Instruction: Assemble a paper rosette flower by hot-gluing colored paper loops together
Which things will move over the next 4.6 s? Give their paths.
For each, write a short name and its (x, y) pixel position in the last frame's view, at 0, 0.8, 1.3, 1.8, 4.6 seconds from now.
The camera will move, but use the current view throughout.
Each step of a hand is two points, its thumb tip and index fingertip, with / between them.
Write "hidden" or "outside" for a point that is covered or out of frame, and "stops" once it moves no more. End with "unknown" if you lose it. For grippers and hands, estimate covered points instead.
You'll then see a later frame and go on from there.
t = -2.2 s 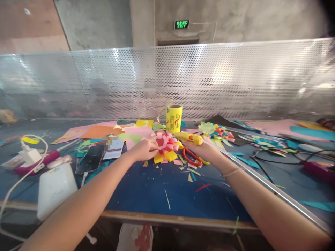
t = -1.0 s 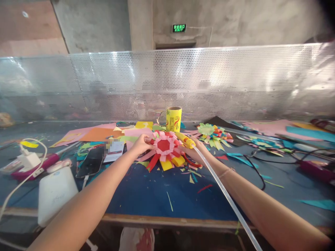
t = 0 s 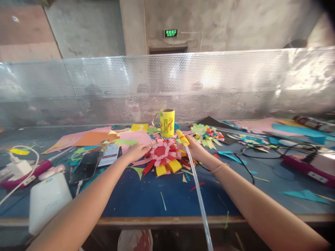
pink and red paper rosette: (163, 153) (160, 156) (160, 158) (160, 155) (175, 145)
yellow hot glue gun: (183, 138) (186, 135) (190, 134) hidden (210, 124)
left hand: (150, 148)/(148, 151) (150, 145)/(147, 144) (154, 149)/(152, 144) (153, 145)/(146, 135) (154, 150)/(151, 136)

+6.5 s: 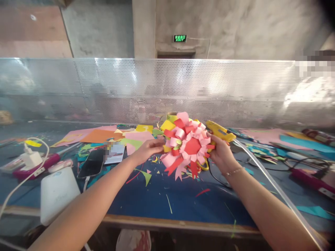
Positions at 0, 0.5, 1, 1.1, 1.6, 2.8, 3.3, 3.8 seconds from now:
pink and red paper rosette: (187, 145) (190, 148) (187, 148) (183, 149) (184, 148) (173, 145) (168, 143) (166, 132)
yellow hot glue gun: hidden hidden (216, 133) (216, 134) (220, 131) (223, 131) (211, 133) hidden
left hand: (166, 149)/(169, 144) (171, 150)/(175, 145) (168, 146)/(168, 150) (164, 143)/(163, 147) (143, 145)/(142, 142) (164, 145)/(158, 137) (160, 145)/(155, 135) (160, 142)/(155, 134)

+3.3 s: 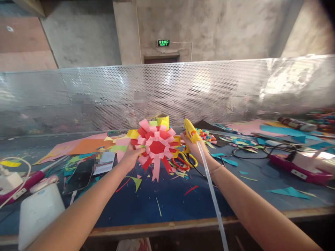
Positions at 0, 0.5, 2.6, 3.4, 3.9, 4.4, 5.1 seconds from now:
pink and red paper rosette: (155, 146) (152, 136) (144, 135) (139, 134) (136, 133) (142, 135) (151, 141)
yellow hot glue gun: (192, 132) hidden (181, 144) (211, 121) (251, 129) (247, 148) (247, 148)
left hand: (147, 149)/(142, 139) (147, 146)/(142, 138) (138, 141)/(134, 139) unknown

